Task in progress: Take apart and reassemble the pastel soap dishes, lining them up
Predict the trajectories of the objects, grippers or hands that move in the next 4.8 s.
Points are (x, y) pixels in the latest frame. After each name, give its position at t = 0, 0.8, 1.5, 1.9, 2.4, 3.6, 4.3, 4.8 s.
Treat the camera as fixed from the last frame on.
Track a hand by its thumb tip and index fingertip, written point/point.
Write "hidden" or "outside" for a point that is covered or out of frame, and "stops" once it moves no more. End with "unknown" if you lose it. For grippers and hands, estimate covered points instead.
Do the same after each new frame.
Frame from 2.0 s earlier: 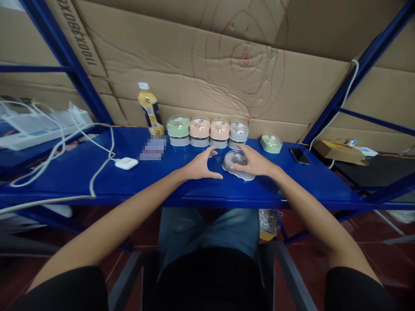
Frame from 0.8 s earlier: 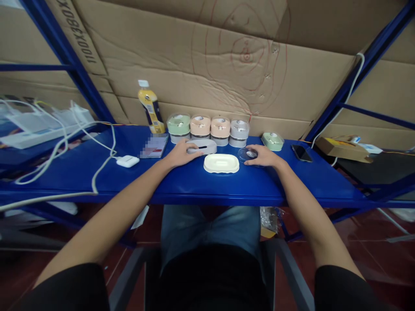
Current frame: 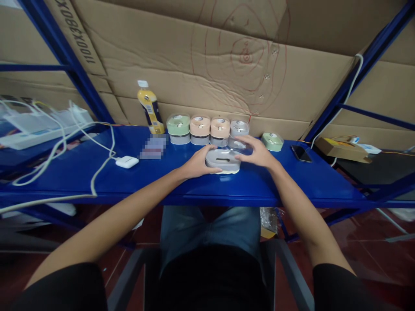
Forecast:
grey soap dish: (222, 160) (222, 163) (260, 157) (255, 140) stops
grey soap dish: (239, 129) (239, 129) (239, 129) (239, 129) (237, 129) (220, 161) (206, 148) (211, 146)
clear soap dish lid: (240, 145) (223, 158) (260, 154) (256, 137) hidden hidden hidden hidden
clear soap dish lid: hidden hidden hidden hidden (238, 126) (238, 148) (246, 155) (246, 155)
left hand: (222, 171)/(219, 149) (221, 176)/(218, 146) (218, 167)/(218, 154) (218, 167)/(218, 154) (218, 166)/(218, 154) (219, 173)/(220, 153) (203, 154)/(200, 153) (210, 158)/(206, 150)
right hand: (233, 158)/(231, 139) (219, 171)/(214, 150) (255, 162)/(265, 152) (255, 140)/(261, 138) (232, 132)/(245, 126) (230, 159)/(231, 140) (244, 167)/(245, 150) (243, 164)/(246, 147)

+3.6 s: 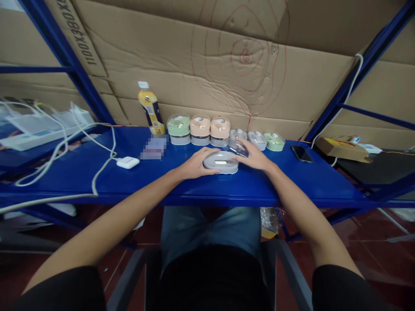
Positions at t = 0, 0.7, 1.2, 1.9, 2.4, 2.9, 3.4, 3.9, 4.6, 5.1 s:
grey soap dish: (220, 162) (206, 148) (211, 147) (221, 161) (221, 162) (222, 162) (264, 132) (274, 132) stops
grey soap dish: (238, 136) (238, 136) (238, 136) (238, 136) (238, 136) (238, 136) (238, 136) (238, 136) (237, 142) (231, 153)
clear soap dish lid: (238, 148) (247, 155) (246, 155) (222, 157) (222, 158) (222, 159) (265, 128) (274, 129) hidden hidden
clear soap dish lid: hidden hidden hidden hidden hidden hidden hidden hidden (238, 138) (230, 149)
left hand: (219, 173)/(220, 153) (204, 154)/(200, 153) (210, 158)/(206, 150) (220, 176)/(217, 146) (220, 176)/(217, 147) (219, 176)/(217, 150) (220, 172)/(218, 151) (219, 170)/(218, 152) (220, 170)/(219, 152) (220, 171)/(215, 145)
right hand: (230, 159)/(231, 140) (244, 167)/(245, 150) (243, 164)/(246, 147) (218, 171)/(214, 149) (220, 171)/(216, 150) (223, 174)/(219, 150) (260, 141)/(269, 125) (269, 133)/(284, 129) (231, 154)/(237, 142) (226, 161)/(234, 147)

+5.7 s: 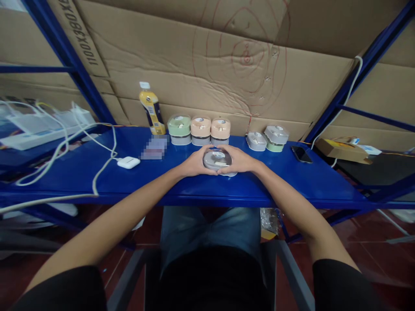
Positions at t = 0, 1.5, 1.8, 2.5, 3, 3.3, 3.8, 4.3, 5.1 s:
grey soap dish: (217, 160) (222, 160) (223, 162) (229, 160) (256, 132) stops
peach soap dish: (220, 128) (220, 128) (220, 128) (220, 128) (220, 128) (220, 128) (220, 129) (221, 151) (221, 163)
clear soap dish lid: (218, 156) (244, 143) (224, 157) (229, 157) (257, 128) hidden hidden hidden hidden
white soap dish base: hidden hidden hidden hidden hidden hidden hidden (220, 157) (223, 170)
left hand: (218, 175)/(217, 146) (221, 172)/(220, 154) (222, 177)/(218, 143) (220, 172)/(216, 145) (219, 169)/(216, 148) (219, 169)/(217, 150) (219, 169)/(217, 152) (212, 150)/(213, 142) (220, 174)/(219, 147)
right hand: (218, 174)/(213, 149) (237, 156)/(236, 138) (223, 170)/(214, 149) (231, 171)/(230, 147) (248, 132)/(263, 125) (242, 128)/(255, 122) (220, 141)/(217, 126) (234, 158)/(229, 140) (224, 157)/(225, 144)

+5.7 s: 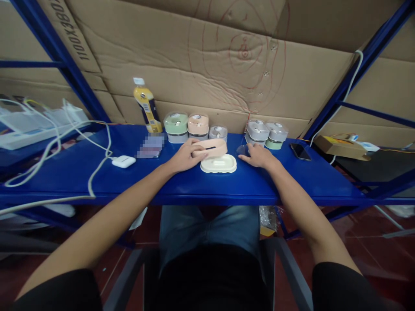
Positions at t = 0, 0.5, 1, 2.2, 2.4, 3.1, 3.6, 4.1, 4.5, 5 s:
peach soap dish: (210, 148) (206, 146) (218, 158) (220, 159) (233, 155) (234, 137) stops
grey soap dish: (219, 133) (219, 133) (219, 133) (219, 133) (219, 133) (216, 136) (221, 156) (216, 160) (216, 153) (204, 147)
clear soap dish lid: (245, 151) (247, 148) (220, 153) (223, 155) (235, 151) hidden hidden hidden hidden hidden
clear soap dish lid: hidden hidden hidden hidden hidden hidden (220, 151) (221, 151) (243, 148) (244, 152)
left hand: (207, 155)/(207, 153) (207, 157)/(202, 151) (220, 171)/(215, 141) (218, 170)/(214, 142) (214, 163)/(213, 145) (214, 162)/(214, 148) (217, 173)/(211, 138) (218, 172)/(215, 144) (215, 160)/(214, 155) (204, 153)/(200, 150)
right hand: (239, 155)/(247, 148) (243, 157)/(248, 141) (217, 167)/(210, 145) (225, 172)/(222, 149) (235, 164)/(242, 147) (213, 148)/(215, 134) (213, 158)/(220, 143) (219, 161)/(218, 142) (238, 155)/(242, 144) (240, 162)/(241, 146)

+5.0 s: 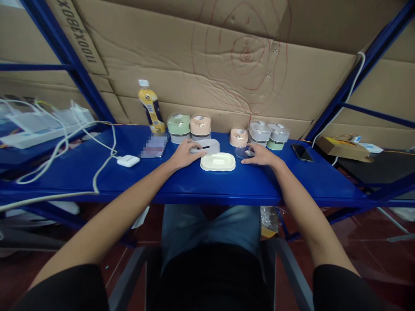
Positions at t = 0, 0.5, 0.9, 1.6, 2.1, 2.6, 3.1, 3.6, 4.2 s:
grey soap dish: (206, 147) (220, 159) (219, 158) (226, 143) (237, 128) stops
peach soap dish: (200, 124) (200, 124) (200, 124) (200, 124) (200, 124) (200, 124) (202, 125) (217, 129) (220, 160)
clear soap dish lid: (245, 153) (225, 150) (219, 155) (226, 140) hidden hidden hidden hidden hidden
left hand: (206, 153)/(202, 150) (220, 172)/(215, 144) (219, 172)/(214, 141) (211, 153)/(210, 140) (208, 151)/(208, 143) (214, 134)/(207, 118) (213, 133)/(209, 120) (218, 142)/(222, 126) (222, 173)/(219, 142)
right hand: (241, 163)/(243, 146) (225, 164)/(221, 143) (214, 167)/(211, 148) (222, 155)/(229, 134) (227, 131)/(239, 122) (233, 138)/(236, 126) (234, 134)/(237, 123) (232, 133)/(236, 120) (217, 173)/(218, 150)

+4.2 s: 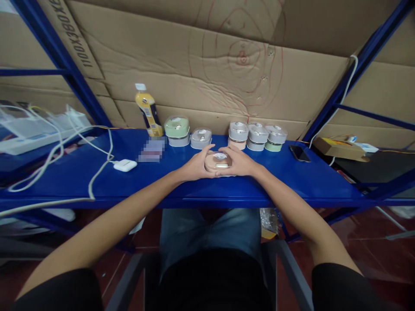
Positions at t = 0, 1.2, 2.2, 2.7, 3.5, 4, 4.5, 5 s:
peach soap dish: (219, 162) (205, 151) (221, 162) (216, 156) (219, 138) stops
grey soap dish: (201, 138) (201, 138) (201, 138) (201, 138) (200, 138) (206, 157) (222, 162) (221, 163)
clear soap dish lid: (219, 159) (246, 156) (222, 158) (216, 152) hidden hidden hidden hidden
clear soap dish lid: hidden hidden hidden hidden hidden (204, 151) (220, 158) (239, 148)
white soap dish base: hidden (220, 166) (227, 173) hidden hidden hidden hidden hidden
left hand: (220, 176)/(217, 145) (205, 159)/(200, 156) (222, 177)/(217, 145) (216, 169)/(212, 148) (211, 146)/(209, 133) (216, 169)/(208, 155) (220, 178)/(223, 150) (218, 174)/(222, 159)
right hand: (215, 176)/(216, 152) (246, 167)/(244, 151) (219, 173)/(213, 152) (224, 159)/(224, 145) (231, 151)/(232, 151) (226, 154)/(229, 148) (217, 177)/(214, 148) (233, 157)/(235, 146)

